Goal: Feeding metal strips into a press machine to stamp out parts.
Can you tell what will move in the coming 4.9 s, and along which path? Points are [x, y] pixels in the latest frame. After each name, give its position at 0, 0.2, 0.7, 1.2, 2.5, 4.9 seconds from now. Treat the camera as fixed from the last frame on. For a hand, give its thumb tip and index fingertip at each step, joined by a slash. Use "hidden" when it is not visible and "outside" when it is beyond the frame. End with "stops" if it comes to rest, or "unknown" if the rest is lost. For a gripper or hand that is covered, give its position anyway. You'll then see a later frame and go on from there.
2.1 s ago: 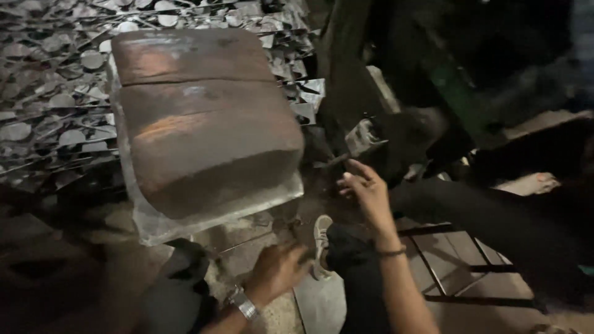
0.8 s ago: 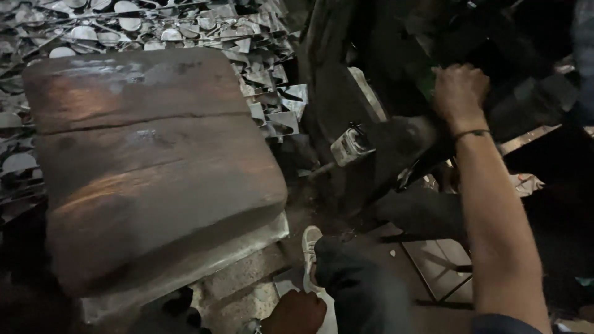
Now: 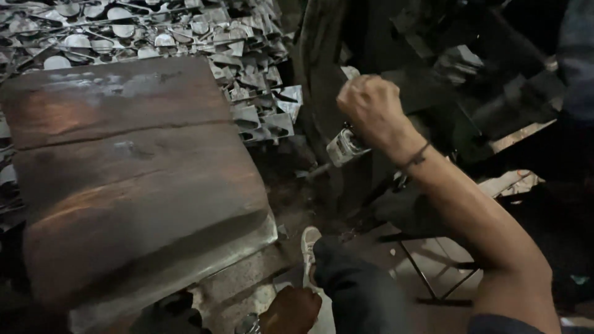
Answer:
crumpled grey rag: [459, 63] [459, 63] [445, 65] [435, 72] [371, 240] hidden
long flat metal strip: [408, 85] [402, 88] [388, 95] [388, 95] [400, 91] hidden
left hand: [312, 317]/[307, 311] [309, 321]/[303, 315] [309, 322]/[307, 308] [341, 291]/[332, 264] [357, 117]/[341, 96] unknown
right hand: [364, 95]/[367, 99] [374, 70]/[392, 70] [454, 80]/[461, 40] [451, 90]/[445, 45] [379, 245]/[388, 227] unknown

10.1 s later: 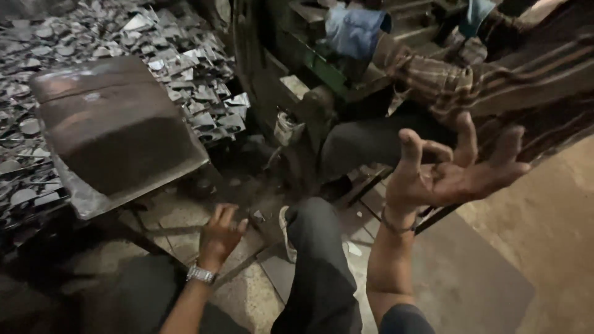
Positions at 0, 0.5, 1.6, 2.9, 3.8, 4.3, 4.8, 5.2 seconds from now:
left hand: [243, 222]/[232, 209] [249, 227]/[242, 224] [244, 231]/[240, 221] [244, 234]/[236, 223] [242, 238]/[234, 231] [247, 241]/[240, 232] stops
right hand: [414, 135]/[527, 174] [386, 128]/[478, 158] [254, 244]/[256, 232] [255, 242]/[258, 229] stops

